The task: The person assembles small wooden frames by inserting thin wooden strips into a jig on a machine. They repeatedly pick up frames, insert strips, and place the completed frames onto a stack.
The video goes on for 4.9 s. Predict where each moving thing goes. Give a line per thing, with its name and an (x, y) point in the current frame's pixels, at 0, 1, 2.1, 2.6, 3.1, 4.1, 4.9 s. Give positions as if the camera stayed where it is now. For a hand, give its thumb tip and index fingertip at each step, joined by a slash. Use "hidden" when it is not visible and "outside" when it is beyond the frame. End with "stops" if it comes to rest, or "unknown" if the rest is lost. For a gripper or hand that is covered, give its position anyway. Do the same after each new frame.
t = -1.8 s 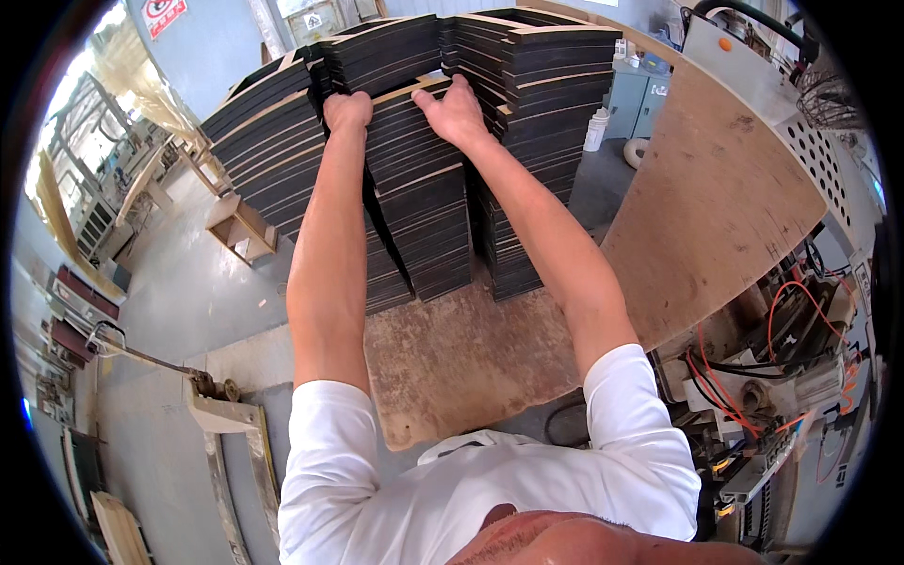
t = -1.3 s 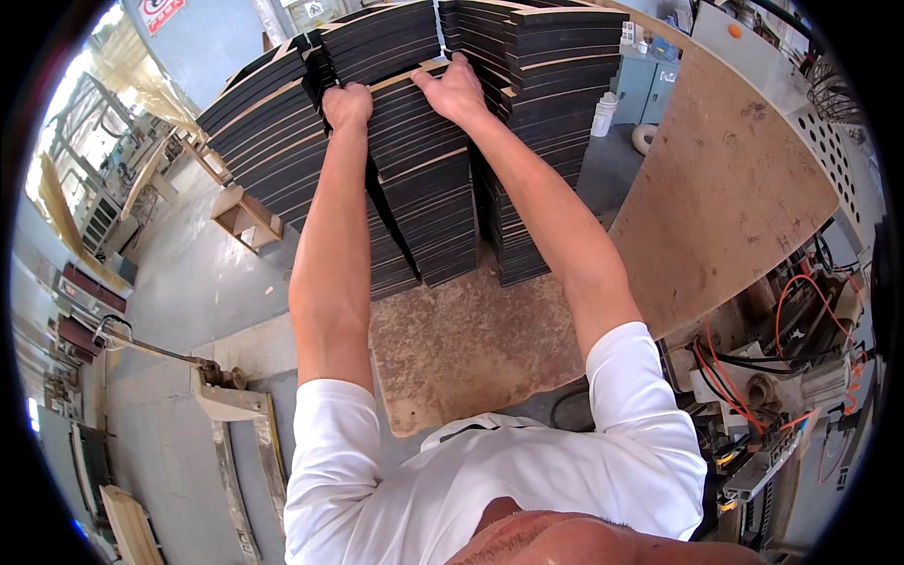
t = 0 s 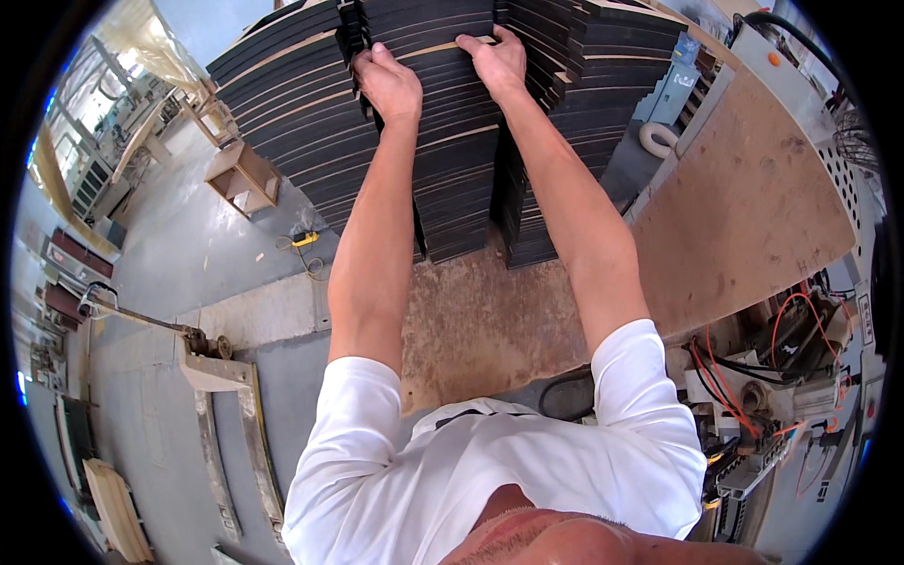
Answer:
tall stack of black-edged frames: (452, 153) (467, 167) stops
tall stack of black-edged frames: (579, 120) (579, 120) (549, 98) (540, 135) (610, 194) stops
left hand: (380, 46)/(376, 54) (482, 303)/(467, 296) (504, 271)/(494, 268) (500, 257)/(489, 256) (497, 269)/(490, 264) outside (762, 424)/(750, 423)
right hand: (460, 39)/(493, 29) (538, 296)/(555, 275) (548, 252)/(548, 253) (540, 246)/(544, 247) (528, 278)/(542, 267) outside outside

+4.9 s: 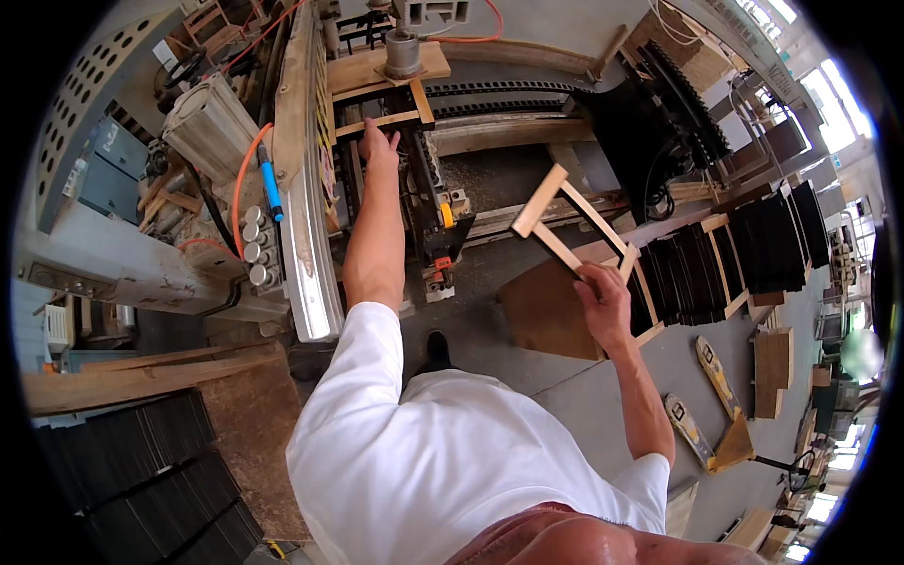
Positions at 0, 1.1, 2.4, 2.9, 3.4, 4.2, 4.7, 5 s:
small wooden frame: (381, 109) (407, 227) (384, 363) (398, 348) (389, 360) (329, 427) (264, 402) (263, 396)
small wooden frame: (575, 229) (386, 125) (368, 112) (368, 110) (364, 109) (364, 105) (369, 107) (372, 109)
left hand: (369, 118)/(373, 129) (405, 263)/(399, 247) (372, 387)/(369, 385) (386, 374)/(384, 373) (386, 378)/(384, 377) (336, 433)/(334, 429) (273, 409)/(274, 407) (282, 401)/(285, 405)
right hand: (582, 285)/(584, 271) (405, 150)/(400, 137) (374, 136)/(370, 129) (376, 134)/(368, 130) (384, 127)/(372, 121) (383, 124)/(378, 112) (437, 186)/(438, 178) (487, 277)/(489, 272)

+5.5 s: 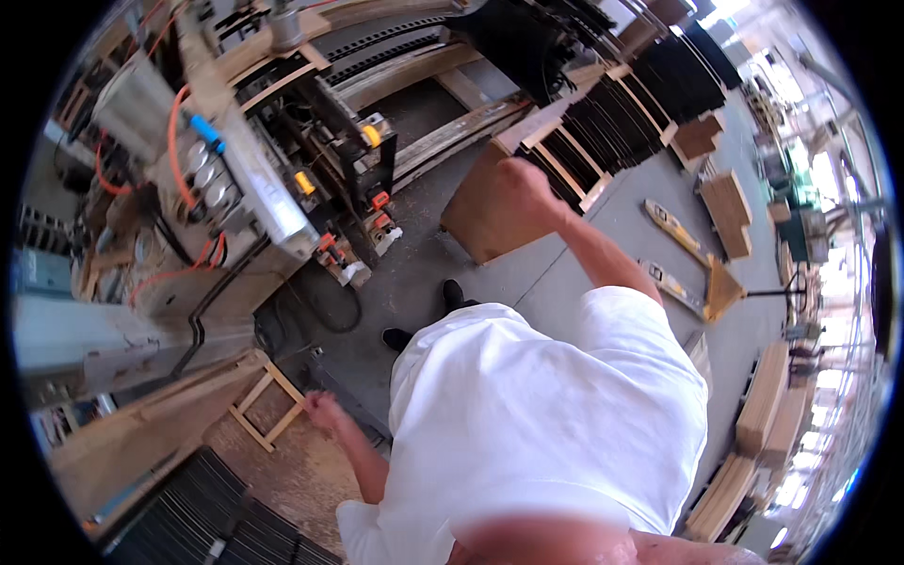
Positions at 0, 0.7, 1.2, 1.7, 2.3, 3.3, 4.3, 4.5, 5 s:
small wooden frame: (275, 78) (275, 78) (275, 78) (269, 82) (304, 102) (341, 202) (357, 282) (349, 270) (354, 302)
small wooden frame: (565, 164) (561, 155) (533, 105) (504, 98) (302, 93) (261, 82) stops
left hand: (317, 393)/(314, 389) (385, 280)/(382, 276) (304, 132)/(305, 134) (251, 99)/(262, 114) (313, 142)/(307, 134) (356, 265)/(341, 258) (358, 314)/(352, 313) (351, 303)/(348, 302) (362, 326)/(359, 325)
right hand: (502, 180)/(501, 171) (556, 175)/(559, 161) (549, 143)/(550, 130) (523, 135)/(520, 122) (329, 112)/(315, 104) (277, 104)/(264, 97) (283, 99)/(269, 99) (288, 97)/(275, 94) (283, 98)/(277, 89)

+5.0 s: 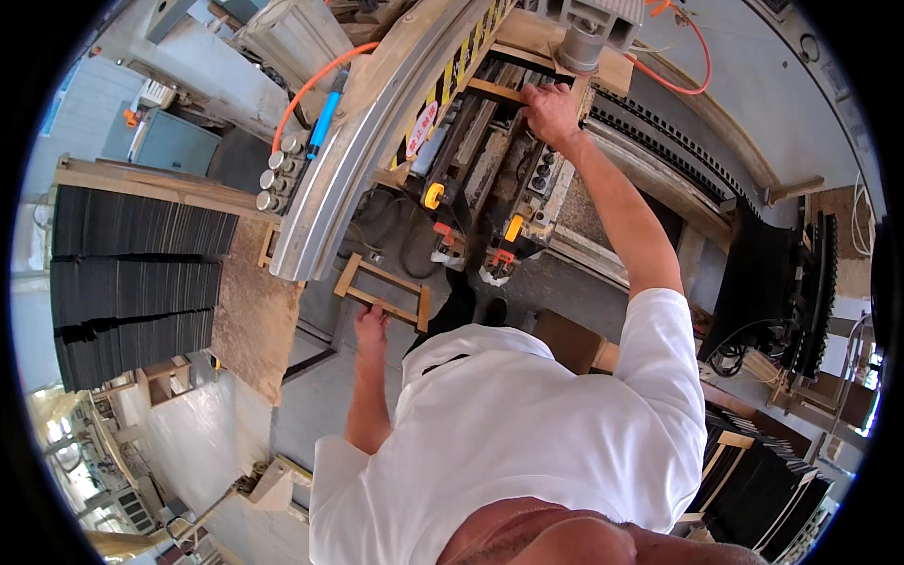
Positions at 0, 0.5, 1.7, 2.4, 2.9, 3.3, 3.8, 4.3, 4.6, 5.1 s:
small wooden frame: (383, 291) (347, 299) (296, 248) (284, 248) stops
small wooden frame: (605, 422) (605, 422) (605, 422) (605, 422) (605, 422) (605, 422) (605, 422) (616, 419) (635, 403) (613, 180)
left hand: (378, 301)/(380, 298) (340, 314)/(340, 309) (290, 263)/(291, 267) (318, 265)/(307, 260) (354, 289)/(342, 281) (382, 337)/(375, 335) (421, 289)/(419, 284) (472, 287)/(479, 278) (498, 212)/(508, 204) (507, 94)/(507, 102)
right hand: (525, 110)/(529, 98) (520, 110)/(525, 100) (494, 350)/(498, 345) (520, 318)/(525, 311) (598, 139)/(605, 132) (598, 108)/(586, 106) (589, 157)/(603, 150) (586, 422)/(597, 428) (602, 422)/(614, 417) (607, 234)/(606, 213)

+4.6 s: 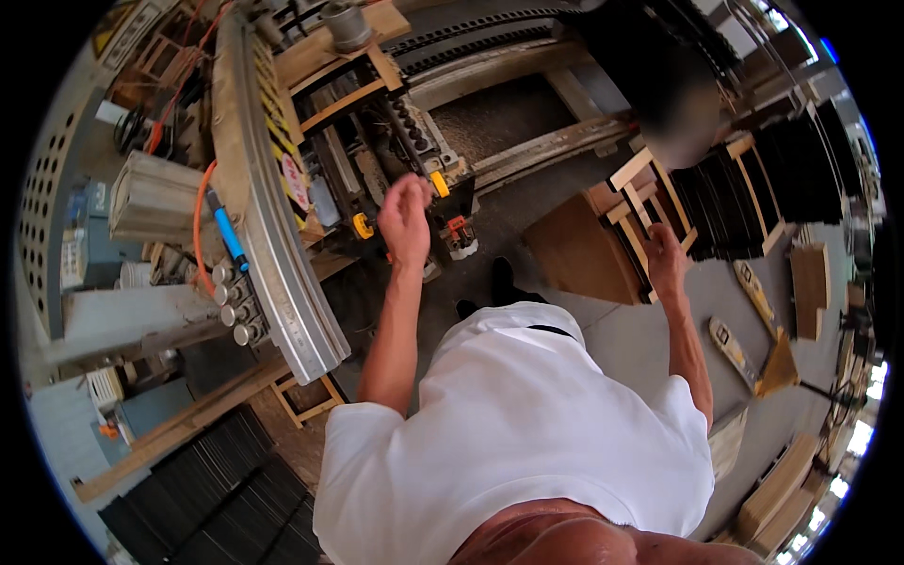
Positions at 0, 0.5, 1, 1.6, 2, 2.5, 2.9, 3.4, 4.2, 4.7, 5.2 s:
small wooden frame: (343, 88) (336, 95) (365, 130) (421, 270) (397, 326) (417, 327) (415, 316) (416, 337) (329, 412) (307, 395) (305, 398)
small wooden frame: (653, 202) (462, 81) (367, 117) (341, 91) (336, 92) (332, 100) (330, 99) (330, 95) (351, 84) (345, 86) (340, 89)
left hand: (415, 187)/(415, 176) (333, 116)/(339, 122) (377, 160)/(370, 150) (426, 304)/(419, 287) (405, 355)/(399, 343) (418, 347)/(414, 342) (423, 334)/(419, 330) (423, 351)/(423, 348) (342, 422)/(342, 419) (321, 399)/(319, 409) (340, 385)/(331, 387)
right hand: (649, 242)/(652, 228) (499, 116)/(481, 102) (405, 139)/(383, 127) (369, 104)/(354, 99) (355, 107)/(342, 101) (353, 111)/(339, 107) (355, 111)/(343, 105) (353, 109)/(339, 102) (355, 93)/(353, 75) (477, 227)/(473, 217) (530, 249)/(527, 236)

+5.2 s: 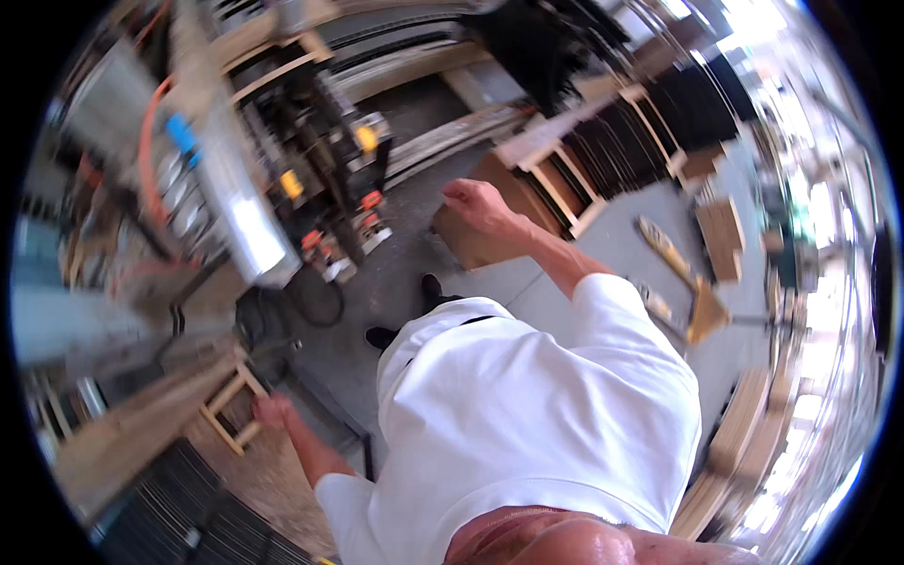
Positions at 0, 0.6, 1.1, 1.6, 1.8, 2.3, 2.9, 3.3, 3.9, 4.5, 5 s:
small wooden frame: (275, 64) (275, 64) (275, 64) (269, 70) (286, 85) (298, 107) (353, 175) (359, 194) (343, 259) (342, 342) (274, 428)
small wooden frame: (562, 188) (564, 188) (564, 145) (505, 87) (429, 48) (299, 85) (276, 64) (273, 61) (274, 60) (272, 62) (258, 71)
left hand: (272, 394)/(263, 399) (346, 306)/(335, 306) (316, 127)/(307, 131) (258, 88)/(262, 97) (280, 110)/(285, 114) (306, 134)/(303, 130) (360, 224)/(349, 214) (369, 249)/(355, 239) (354, 307)/(343, 302) (356, 364)/(352, 361) (288, 442)/(285, 439)
right hand: (455, 201)/(450, 190) (564, 196)/(573, 189) (567, 183)/(568, 169) (520, 134)/(516, 119) (451, 98)/(444, 84) (336, 110)/(327, 99) (292, 91)/(284, 85) (288, 88)/(279, 82) (287, 83)/(270, 81) (288, 83)/(281, 74) (291, 78)/(290, 67)

